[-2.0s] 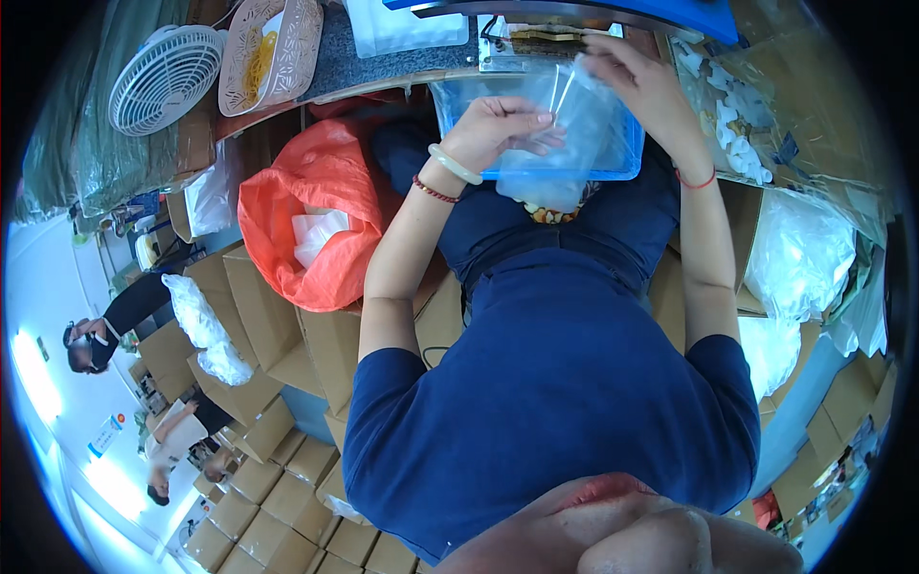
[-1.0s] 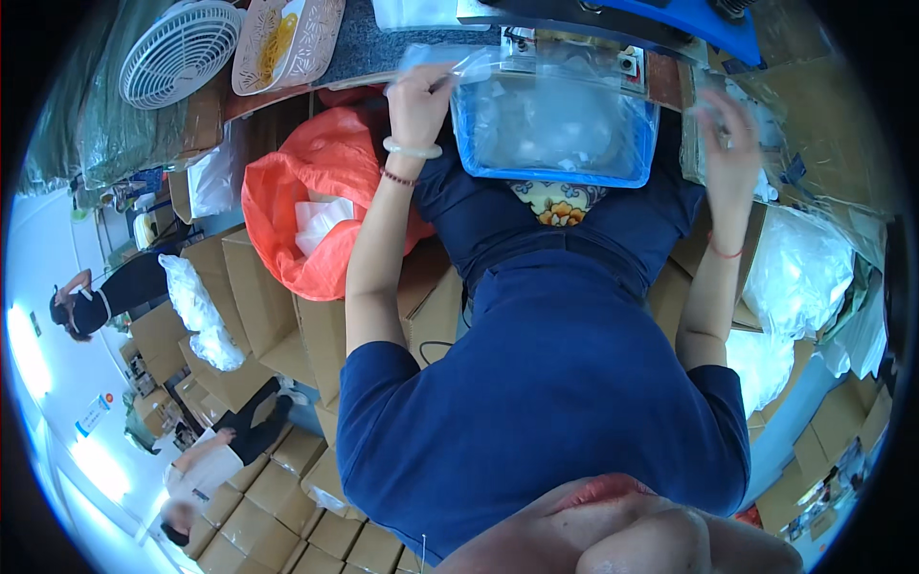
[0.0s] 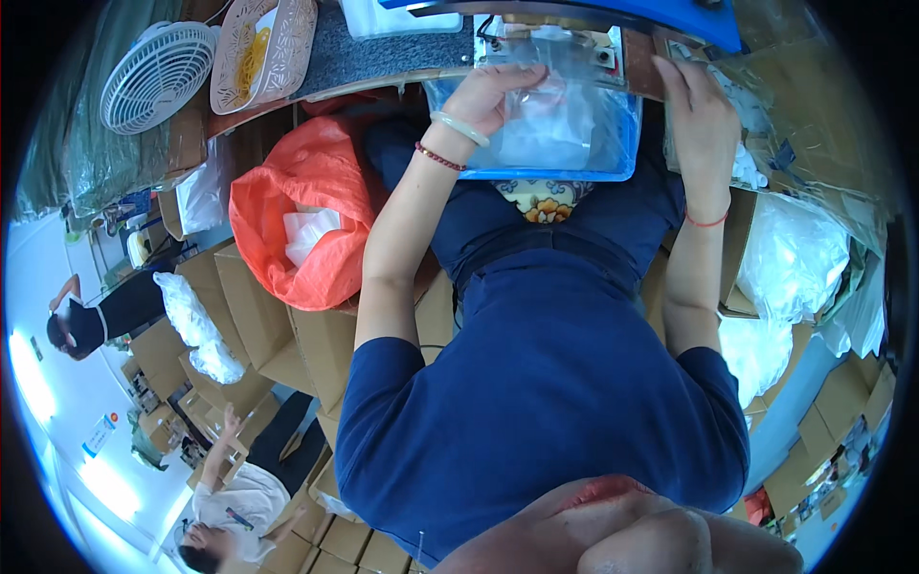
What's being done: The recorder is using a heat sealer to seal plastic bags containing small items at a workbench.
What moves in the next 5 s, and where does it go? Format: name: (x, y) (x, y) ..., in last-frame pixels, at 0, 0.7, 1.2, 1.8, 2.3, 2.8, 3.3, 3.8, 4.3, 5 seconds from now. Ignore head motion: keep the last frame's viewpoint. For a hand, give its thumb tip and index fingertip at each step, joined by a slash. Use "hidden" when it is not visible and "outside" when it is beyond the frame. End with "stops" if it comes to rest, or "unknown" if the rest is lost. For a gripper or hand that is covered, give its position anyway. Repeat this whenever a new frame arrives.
small clear plastic pouch: hidden (380, 34) (393, 72) (525, 135) (555, 124) (532, 125) (520, 117) (546, 143) (549, 142) (563, 108)
white plastic spout: hidden hidden (705, 100) (566, 89) (551, 50) hidden hidden hidden hidden hidden
white plastic spout: hidden hidden hidden hidden hidden (703, 91) (576, 106) (576, 82) (579, 97) hidden
left hand: (539, 78)/(551, 76) (452, 31)/outside (422, 72)/(424, 63) (515, 118)/(515, 108) (541, 80)/(555, 80) (520, 124)/(526, 119) (523, 103)/(524, 95) (541, 129)/(548, 127) (542, 129)/(546, 125) (537, 67)/(546, 71)
right hand: (660, 74)/(667, 53) (703, 101)/(704, 88) (696, 93)/(707, 82) (574, 102)/(578, 74) (675, 66)/(676, 55) (690, 91)/(700, 77) (579, 123)/(579, 98) (585, 102)/(580, 79) (587, 106)/(577, 79) (770, 216)/(734, 183)

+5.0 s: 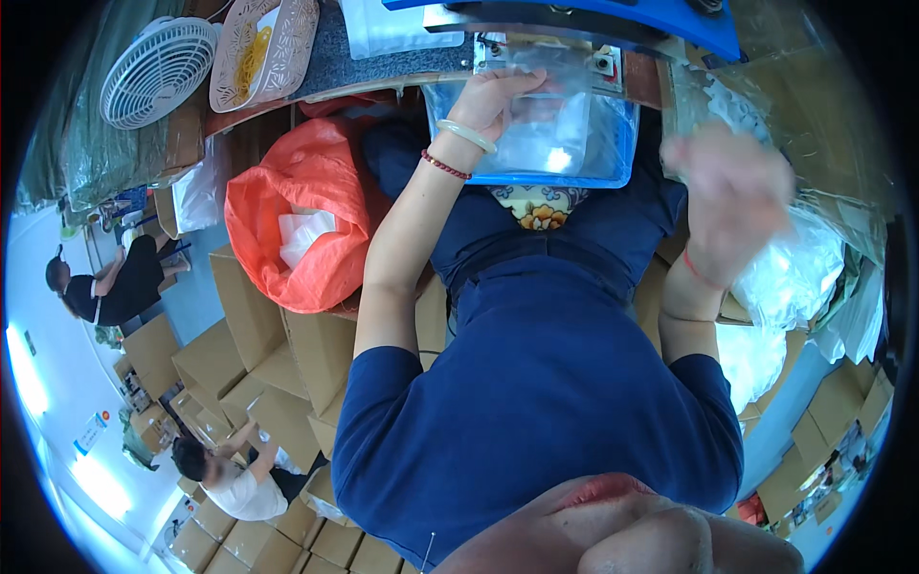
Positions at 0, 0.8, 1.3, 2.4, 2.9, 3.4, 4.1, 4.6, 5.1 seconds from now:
small clear plastic pouch: (551, 115) (498, 96) hidden hidden hidden hidden hidden hidden hidden
small clear plastic pouch: hidden hidden hidden (399, 53) (405, 78) (514, 127) (543, 115) (541, 106) hidden
small clear plastic pouch: hidden hidden hidden hidden hidden hidden hidden (412, 67) (484, 114)
white plastic spout: hidden hidden hidden (681, 84) (656, 101) (553, 104) hidden hidden hidden
white plastic spout: hidden hidden hidden hidden hidden hidden hidden (707, 95) (557, 93)
left hand: (526, 77)/(535, 81) outside outside (441, 73)/(418, 47) (433, 93)/(433, 82) (507, 132)/(509, 119) (523, 81)/(535, 77) (440, 88)/(433, 70) (459, 112)/(458, 100)

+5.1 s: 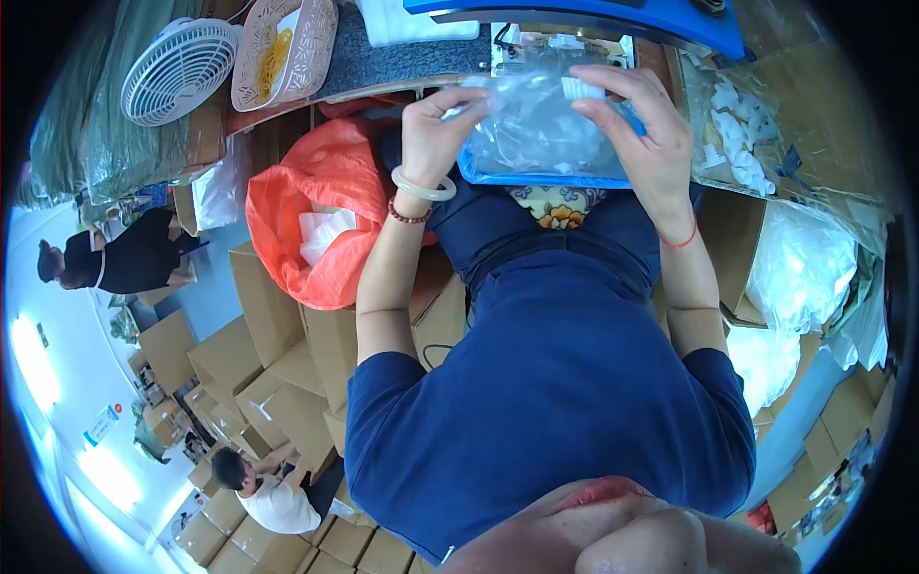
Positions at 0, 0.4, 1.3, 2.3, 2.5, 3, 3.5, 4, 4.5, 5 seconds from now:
small clear plastic pouch: (510, 109) (560, 139) (567, 112) hidden hidden hidden hidden hidden hidden hidden
small clear plastic pouch: hidden hidden (441, 64) (566, 108) (568, 114) (569, 106) (569, 106) hidden hidden hidden
small clear plastic pouch: hidden hidden hidden hidden hidden (437, 65) (436, 64) (431, 63) (458, 87) (548, 132)
white plastic spout: hidden hidden (722, 98) (566, 41) hidden hidden hidden hidden hidden hidden
white plastic spout: hidden hidden hidden hidden hidden hidden hidden (703, 102) (705, 109) (586, 108)
left hand: (485, 106)/(484, 94) (545, 135)/(555, 135) (468, 83)/(461, 59) (544, 81)/(558, 78) (549, 84)/(559, 78) (464, 82)/(455, 58) (454, 73)/(455, 61) (452, 65)/(454, 55) (470, 101)/(469, 87) (546, 133)/(547, 125)
right hand: (582, 110)/(583, 79) (600, 100)/(599, 76) (713, 94)/(726, 83) (680, 77)/(679, 54) (696, 78)/(690, 60) (720, 116)/(726, 96) (697, 100)/(695, 78) (706, 102)/(703, 86) (699, 122)/(708, 101) (596, 119)/(593, 91)

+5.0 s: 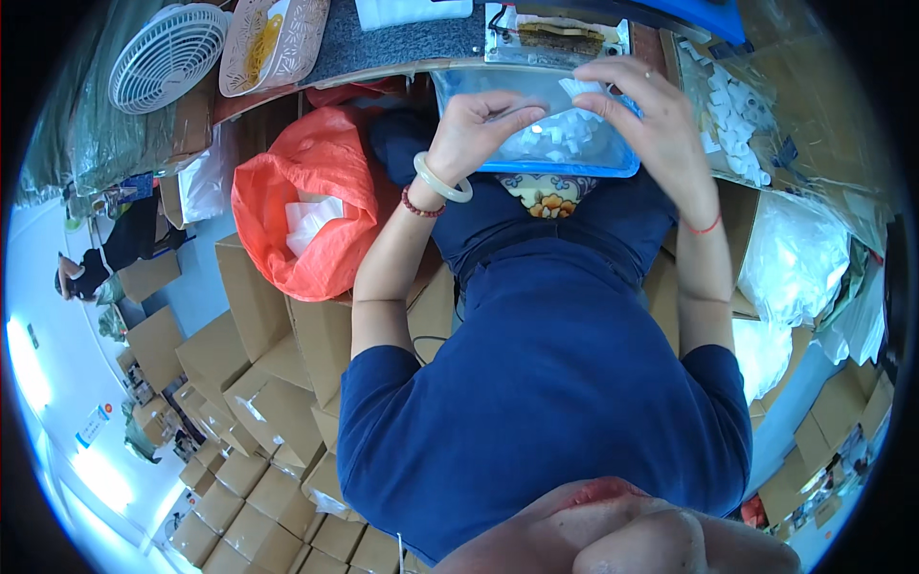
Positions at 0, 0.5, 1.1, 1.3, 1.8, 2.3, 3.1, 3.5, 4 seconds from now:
small clear plastic pouch: (540, 115) (558, 94) (558, 90) (558, 90) hidden hidden hidden hidden hidden
small clear plastic pouch: hidden hidden (426, 46) (426, 56) (532, 110) (560, 92) (553, 87) hidden hidden
small clear plastic pouch: hidden hidden hidden hidden hidden hidden (439, 63) (552, 124) (553, 95)
white plastic spout: (580, 88) (556, 30) hidden hidden hidden hidden hidden hidden hidden
white plastic spout: hidden hidden (713, 98) (692, 80) (567, 90) (557, 30) hidden hidden hidden
white plastic spout: hidden hidden hidden hidden hidden hidden (632, 96) (580, 93) hidden
left hand: (538, 115)/(539, 108) (546, 61)/(558, 64) (470, 74)/(452, 39) (444, 67)/(443, 56) (523, 113)/(525, 104) (546, 60)/(561, 62) (448, 79)/(446, 66) (538, 120)/(544, 112) (546, 68)/(556, 67)
right hand: (591, 98)/(588, 70) (710, 103)/(722, 87) (706, 97)/(714, 87) (691, 96)/(693, 78) (576, 102)/(578, 78) (678, 70)/(683, 57) (648, 99)/(654, 78) (588, 107)/(580, 78) (694, 77)/(693, 62)

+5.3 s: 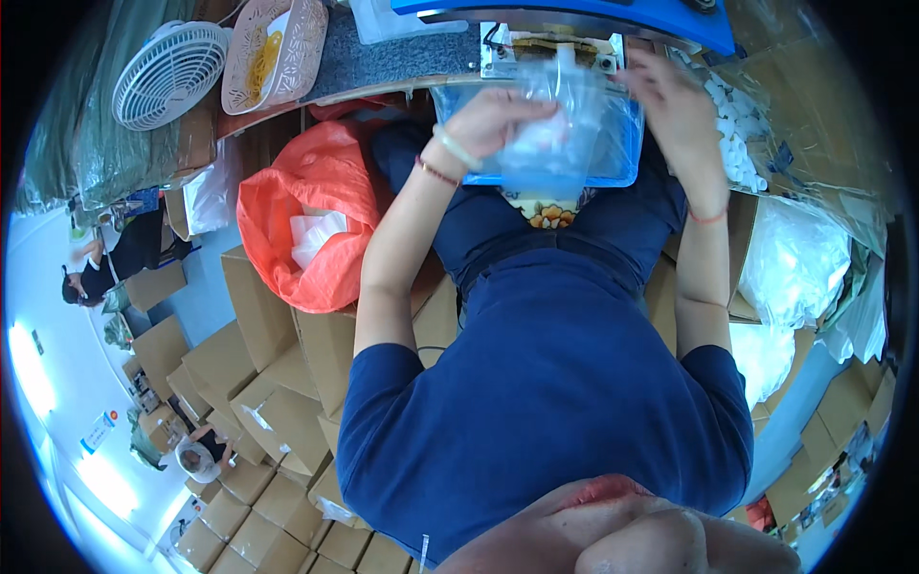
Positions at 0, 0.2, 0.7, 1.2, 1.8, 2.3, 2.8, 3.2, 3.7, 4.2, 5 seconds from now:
small clear plastic pouch: (551, 132) (562, 114) (563, 106) hidden hidden hidden hidden hidden hidden hidden hidden
small clear plastic pouch: hidden hidden (436, 46) (508, 92) (556, 143) (567, 106) (563, 104) hidden hidden hidden hidden
small clear plastic pouch: hidden hidden hidden hidden hidden hidden (437, 64) (522, 95) (552, 143) (565, 112) (545, 101)
white plastic spout: hidden hidden (701, 158) (625, 128) (591, 91) hidden hidden hidden hidden hidden hidden
white plastic spout: hidden hidden hidden hidden hidden hidden (708, 89) (598, 130) (579, 107) (562, 45) hidden
left hand: (553, 103)/(566, 106) (551, 73)/(565, 75) (476, 82)/(463, 51) (496, 104)/(493, 91) (555, 139)/(564, 138) (533, 76)/(541, 78) (452, 81)/(449, 61) (479, 103)/(478, 90) (532, 140)/(538, 139) (542, 84)/(557, 86) (443, 100)/(434, 104)
right hand: (641, 92)/(643, 66) (714, 132)/(718, 125) (697, 157)/(697, 143) (630, 135)/(633, 110) (601, 95)/(597, 77) (703, 97)/(703, 83) (706, 101)/(706, 81) (606, 135)/(609, 114) (585, 109)/(583, 88) (632, 101)/(633, 85) (634, 103)/(651, 100)

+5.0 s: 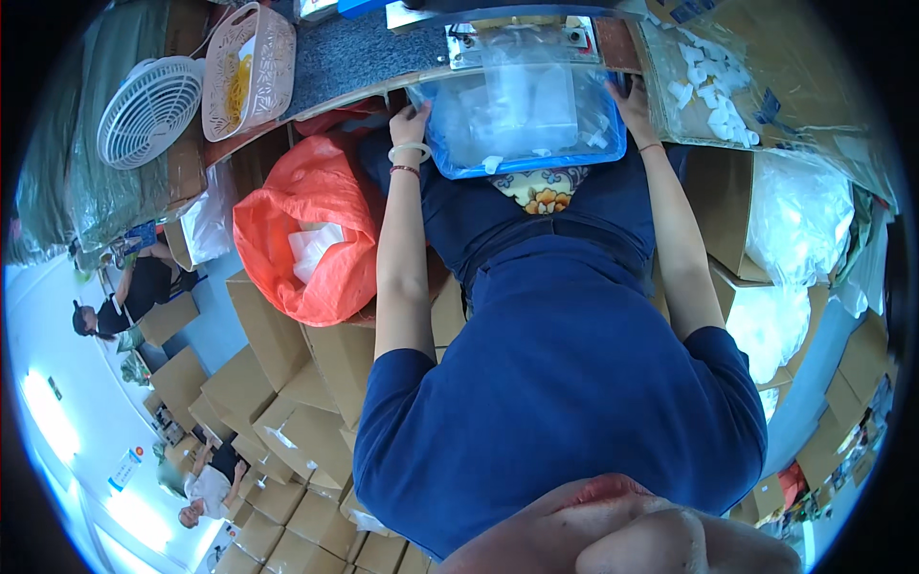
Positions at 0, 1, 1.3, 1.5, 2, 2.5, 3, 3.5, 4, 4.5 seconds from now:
large clear plastic liner bag: (520, 122) (524, 150) (552, 151) (567, 135) (535, 130) (509, 144) (504, 131) (519, 123) (504, 123) (500, 122)
left hand: (430, 100)/(422, 106) (336, 192)/(330, 199) (380, 225)/(375, 227) (442, 159)/(467, 157) (558, 165)/(569, 157) (507, 106)/(529, 108) (532, 143)/(537, 130) (502, 104)/(512, 105) (553, 129)/(558, 120) (541, 119)/(544, 112)
right hand: (619, 80)/(636, 75) (704, 173)/(700, 162) (682, 181)/(677, 170) (615, 177)/(604, 168) (584, 153)/(580, 138) (543, 119)/(540, 115) (538, 104)/(537, 104) (572, 88)/(566, 87) (568, 105)/(565, 102) (550, 88)/(538, 96)

